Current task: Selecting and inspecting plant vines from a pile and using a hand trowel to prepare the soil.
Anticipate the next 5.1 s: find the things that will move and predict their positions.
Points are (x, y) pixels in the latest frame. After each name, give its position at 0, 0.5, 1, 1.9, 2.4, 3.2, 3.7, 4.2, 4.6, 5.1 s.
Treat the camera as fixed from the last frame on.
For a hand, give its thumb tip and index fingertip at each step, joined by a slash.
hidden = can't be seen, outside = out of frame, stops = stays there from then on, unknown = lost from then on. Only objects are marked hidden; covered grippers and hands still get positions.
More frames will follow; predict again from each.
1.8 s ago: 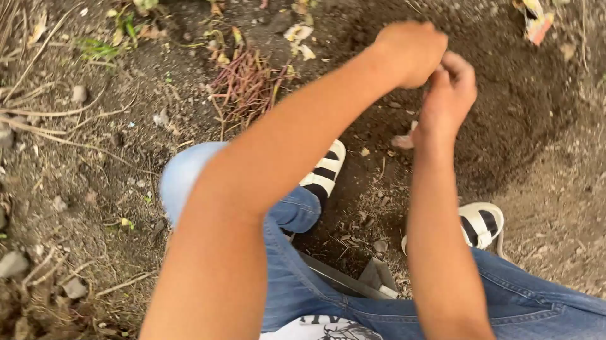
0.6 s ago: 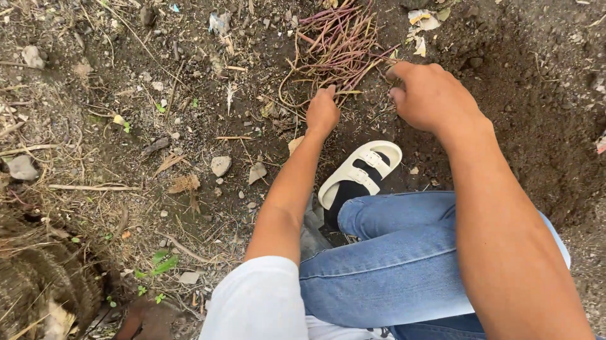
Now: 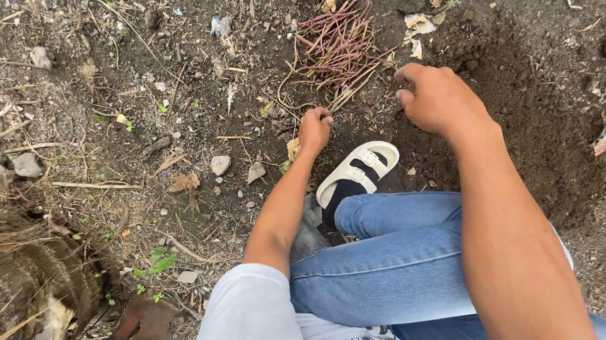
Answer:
short green-brown vine cutting: (353, 92) (363, 73) (432, 63) (441, 65) (450, 75) (442, 70) (437, 65) (438, 75) (465, 92) (489, 102)
slender yellow-green vine cutting: hidden hidden hidden (370, 84) (370, 84) (370, 84) (374, 76) (364, 76) (503, 130) (562, 167)
left hand: (331, 119)/(329, 118) (364, 100)/(369, 93) (398, 106)/(404, 99) (390, 141)/(407, 123) (395, 139)/(397, 124) (350, 113)/(352, 98) (349, 106)/(353, 100) (355, 93)/(348, 83) (424, 129)/(426, 111) (440, 139)/(445, 120)
right hand: (408, 92)/(403, 76) (392, 88)/(397, 87) (419, 70)/(427, 83) (429, 76)/(445, 87) (446, 82)/(452, 91) (434, 84)/(443, 92) (431, 80)/(440, 89) (423, 85)/(443, 101) (449, 96)/(461, 115) (478, 101)/(475, 117)

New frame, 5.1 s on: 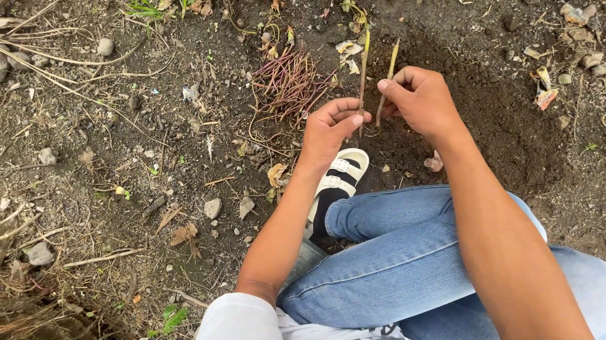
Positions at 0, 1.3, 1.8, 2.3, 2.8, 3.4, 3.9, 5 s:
short green-brown vine cutting: (388, 80) (573, 85) outside (602, 143) (598, 127) outside outside outside
slender yellow-green vine cutting: (363, 80) outside outside outside outside outside outside outside
left hand: (362, 118)/(362, 103) (543, 120)/(539, 119) (604, 183)/(604, 184) (439, 181)/(453, 159) (596, 152)/(587, 156) outside outside outside
right hand: (380, 82)/(385, 95) (543, 96)/(547, 89) outside (591, 156)/(589, 156) (590, 144)/(595, 157) outside outside outside

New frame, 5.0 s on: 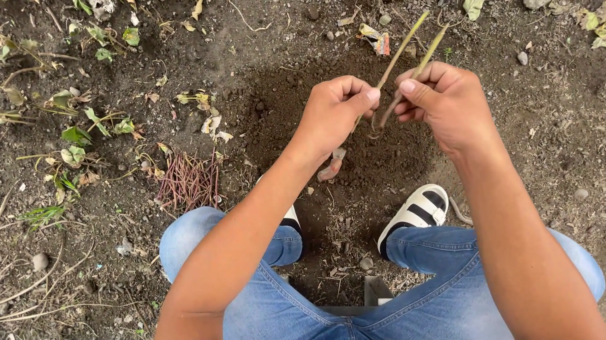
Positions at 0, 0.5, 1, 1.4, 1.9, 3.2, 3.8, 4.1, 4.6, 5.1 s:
short green-brown vine cutting: (413, 78) (406, 75) (403, 79) (405, 74) (401, 78) (395, 90) (403, 82) (403, 76) (401, 74) (393, 80)
slender yellow-green vine cutting: (386, 74) (385, 71) (391, 75) (400, 74) (394, 76) (396, 85) (385, 76) (381, 71) (387, 71) (392, 75)
left hand: (376, 94)/(375, 105) (375, 91)/(375, 103) (381, 94)/(378, 105) (385, 100)/(384, 104) (379, 93)/(385, 98) (378, 112)/(383, 111) (377, 99)/(383, 99) (371, 94)/(382, 94) (375, 99)/(381, 98) (375, 96)/(380, 100)
right hand: (403, 85)/(399, 86) (396, 85)/(391, 76) (390, 84)/(398, 81) (396, 81)/(392, 80) (398, 84)/(385, 73) (383, 102)/(381, 89) (393, 95)/(390, 79) (391, 91)/(388, 76) (391, 86)/(386, 78) (383, 92)/(377, 88)

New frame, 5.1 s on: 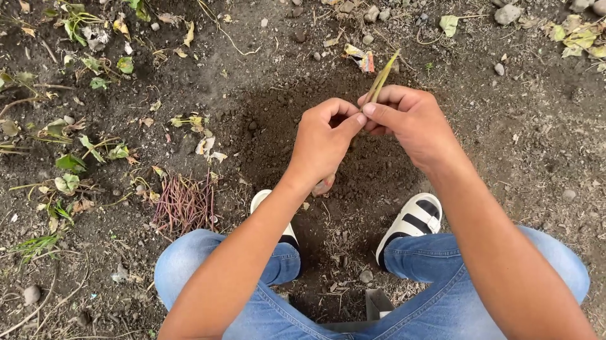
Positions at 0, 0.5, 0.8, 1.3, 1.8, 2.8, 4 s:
short green-brown vine cutting: (375, 96) (378, 96) (374, 96) (378, 95) (378, 97) (469, 66) (446, 80)
slender yellow-green vine cutting: (373, 92) (374, 94) (377, 93) (376, 93) (375, 94) (466, 63) (445, 78)
small hand trowel: (324, 185) (324, 185) (324, 185) (324, 185) (324, 185) (332, 175) (401, 122)
left hand: (359, 112)/(364, 115) (360, 122)/(364, 120) (354, 113)/(362, 115) (356, 115)/(363, 117) (361, 120)/(363, 120) (335, 191)/(327, 175) (399, 140)/(398, 129)
right hand: (366, 108)/(360, 104) (363, 105)/(366, 107) (363, 106)/(362, 105) (363, 107)/(360, 102) (365, 104)/(361, 102) (460, 70)/(461, 64) (438, 88)/(437, 91)

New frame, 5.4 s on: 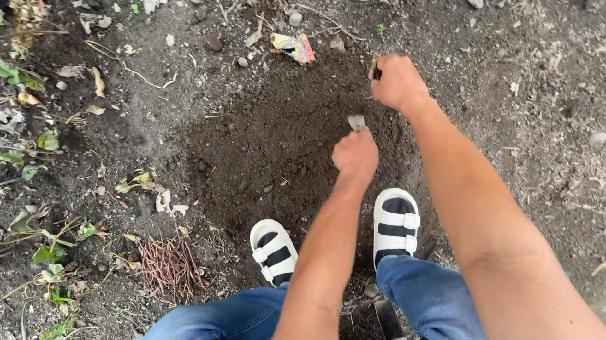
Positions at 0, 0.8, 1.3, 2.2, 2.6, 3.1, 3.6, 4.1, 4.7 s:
short green-brown vine cutting: (374, 70) (373, 69) (372, 92) (357, 91) (360, 90) (361, 93) (359, 92) (356, 91) (361, 87)
slender yellow-green vine cutting: (372, 69) (372, 68) (371, 91) (356, 90) (359, 89) (360, 92) (358, 91) (355, 90) (360, 85)
small hand trowel: (357, 128) (356, 129) (342, 120) (307, 98) (317, 108) (315, 100) (322, 102) (305, 102) (319, 127)
left hand: (364, 142)/(361, 141) (357, 155)/(359, 134) (342, 93)/(342, 81) (305, 111)/(303, 99) (315, 127)/(312, 111) (312, 124)/(312, 103) (315, 126)/(316, 104) (291, 120)/(295, 113) (318, 150)/(325, 130)
right hand: (376, 80)/(377, 85) (381, 82)/(380, 84) (377, 94)/(376, 92) (363, 90)/(361, 87) (359, 99)/(358, 96) (361, 102)/(359, 99) (356, 105)/(355, 102) (352, 102)/(352, 96) (356, 97)/(353, 91)

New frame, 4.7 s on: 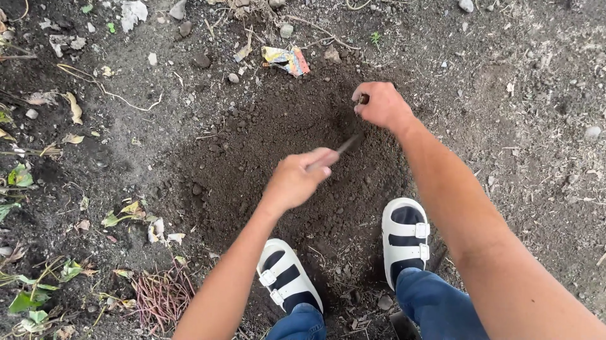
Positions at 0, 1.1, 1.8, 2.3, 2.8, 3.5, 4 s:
small hand trowel: (335, 154) (320, 120) (318, 118) (289, 167) (284, 206) (255, 249) (255, 249)
left hand: (330, 174)/(334, 151) (317, 141)/(312, 123) (316, 136)/(312, 119) (287, 172)/(291, 173) (295, 228)/(291, 205) (210, 307)/(197, 304) (215, 316)/(204, 315)
right hand: (358, 111)/(354, 106) (362, 116)/(354, 103) (378, 129)/(371, 95) (359, 157)/(370, 150) (287, 196)/(284, 185) (192, 325)/(177, 319) (199, 339)/(194, 325)

